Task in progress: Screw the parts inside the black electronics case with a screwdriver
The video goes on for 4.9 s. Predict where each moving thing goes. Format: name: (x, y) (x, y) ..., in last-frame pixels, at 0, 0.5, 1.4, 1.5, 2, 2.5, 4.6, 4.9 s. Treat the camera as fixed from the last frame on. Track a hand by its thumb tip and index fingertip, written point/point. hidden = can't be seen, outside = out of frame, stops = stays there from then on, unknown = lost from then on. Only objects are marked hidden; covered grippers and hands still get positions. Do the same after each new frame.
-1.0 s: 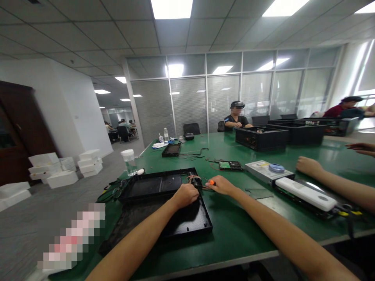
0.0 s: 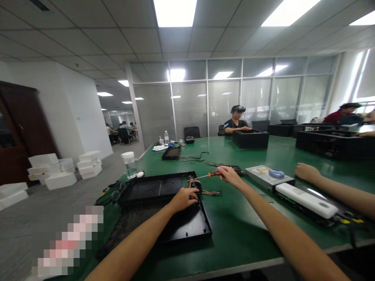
orange-handled screwdriver: (211, 175) (209, 187) (206, 189) (205, 187) (208, 188) (208, 186) hidden (228, 178)
black case panel with ribbon cables: (160, 189) (160, 189) (160, 189) (160, 189) (160, 189) (160, 189) (157, 206) (158, 218)
left hand: (197, 202)/(200, 193) (197, 203)/(199, 200) (198, 203)/(199, 199) (198, 203)/(199, 199) (198, 203)/(199, 200) (198, 203)/(199, 200) (169, 228)/(168, 226) (167, 250)/(167, 247)
right hand: (217, 171)/(217, 175) (212, 178)/(214, 182) (206, 181)/(209, 183) (208, 179)/(207, 181) (211, 180)/(213, 183) (210, 178)/(211, 180) (209, 193)/(203, 180) (224, 178)/(223, 167)

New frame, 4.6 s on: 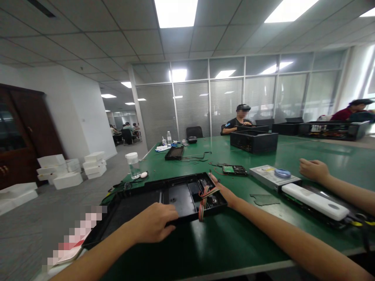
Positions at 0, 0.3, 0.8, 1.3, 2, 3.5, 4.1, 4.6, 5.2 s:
orange-handled screwdriver: hidden (232, 178) (213, 192) (210, 193) (215, 185) (225, 190) (212, 187) (208, 189) (202, 187)
black case panel with ribbon cables: (161, 206) (163, 217) (164, 225) (162, 224) stops
left hand: (173, 228)/(173, 225) (172, 250)/(172, 246) (176, 203)/(176, 196) (174, 204)/(178, 201) (186, 194)/(184, 194) (198, 201)/(201, 200) (197, 201)/(200, 201) stops
right hand: (212, 193)/(207, 180) (228, 178)/(227, 167) (209, 196)/(213, 200) (207, 198)/(209, 202) (212, 189)/(211, 192) (224, 176)/(222, 177) (220, 178)/(219, 179) (210, 184)/(214, 184) (197, 177)/(205, 176)

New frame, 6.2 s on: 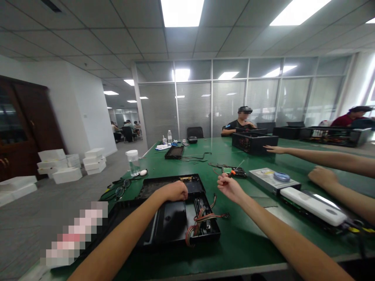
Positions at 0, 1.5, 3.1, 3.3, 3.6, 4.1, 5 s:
orange-handled screwdriver: (232, 173) hidden (215, 196) (215, 195) (216, 194) (216, 193) (216, 188)
black case panel with small circuit board: (171, 186) (164, 195) (160, 222) stops
left hand: (184, 199)/(185, 201) (167, 214)/(169, 213) (196, 204)/(198, 206) (199, 206)/(201, 207) (200, 209)/(202, 210) (198, 207)/(201, 210) (200, 202)/(200, 203)
right hand: (221, 177)/(225, 178) (203, 195)/(198, 193) (216, 198)/(209, 197) (215, 197)/(209, 197) (215, 195)/(210, 195) (216, 196)/(210, 196) (215, 192)/(213, 192)

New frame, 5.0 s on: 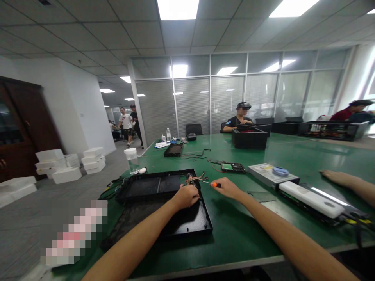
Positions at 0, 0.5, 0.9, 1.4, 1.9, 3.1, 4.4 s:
orange-handled screwdriver: (214, 184) (217, 176) (212, 186) (212, 185) (211, 185) (198, 184) (214, 165)
right hand: (213, 188)/(212, 188) (226, 166)/(223, 171) (218, 175)/(218, 180) (218, 175)/(218, 181) (217, 176)/(219, 183) (193, 173)/(199, 172) (217, 173)/(216, 172)

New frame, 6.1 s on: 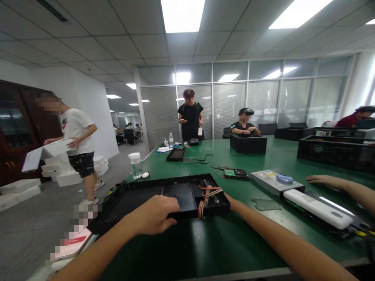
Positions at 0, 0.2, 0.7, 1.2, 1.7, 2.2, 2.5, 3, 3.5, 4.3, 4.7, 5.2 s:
orange-handled screwdriver: hidden (220, 193) (225, 185) (216, 194) (216, 191) (209, 192) (211, 193) (213, 186) (226, 188) (212, 189) stops
black case panel with ribbon cables: (162, 202) (164, 217) (162, 228) stops
left hand: (175, 223)/(175, 220) (175, 248)/(175, 246) (180, 223)/(177, 216) (171, 204)/(175, 198) (176, 200)/(176, 202) (199, 201)/(200, 201) stops
right hand: (210, 202)/(203, 189) (223, 195)/(214, 180) (218, 188)/(214, 186) (219, 199)/(220, 200) (214, 195)/(217, 197) (207, 196)/(209, 200) (208, 196)/(212, 201) (213, 191)/(214, 189) (225, 172)/(224, 177) (216, 181)/(216, 182) (222, 176)/(220, 179) (218, 180)/(217, 181)

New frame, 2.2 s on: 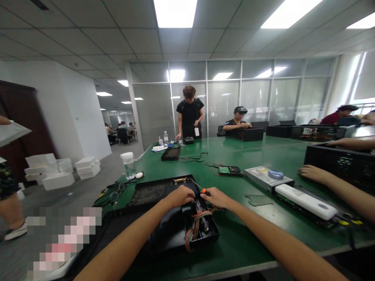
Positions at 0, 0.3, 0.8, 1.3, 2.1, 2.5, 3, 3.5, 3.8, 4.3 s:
orange-handled screwdriver: (204, 191) (206, 192) (208, 185) (221, 186) (207, 188) (209, 185) (206, 187) (206, 188) (205, 190) (203, 192)
right hand: (202, 195)/(204, 199) (204, 195)/(207, 200) (208, 190)/(209, 188) (220, 170)/(219, 175) (211, 180)/(211, 181) (217, 175)/(215, 177) (212, 179)/(212, 180) (212, 179)/(211, 180) (210, 181)/(210, 182) (207, 185)/(208, 185)

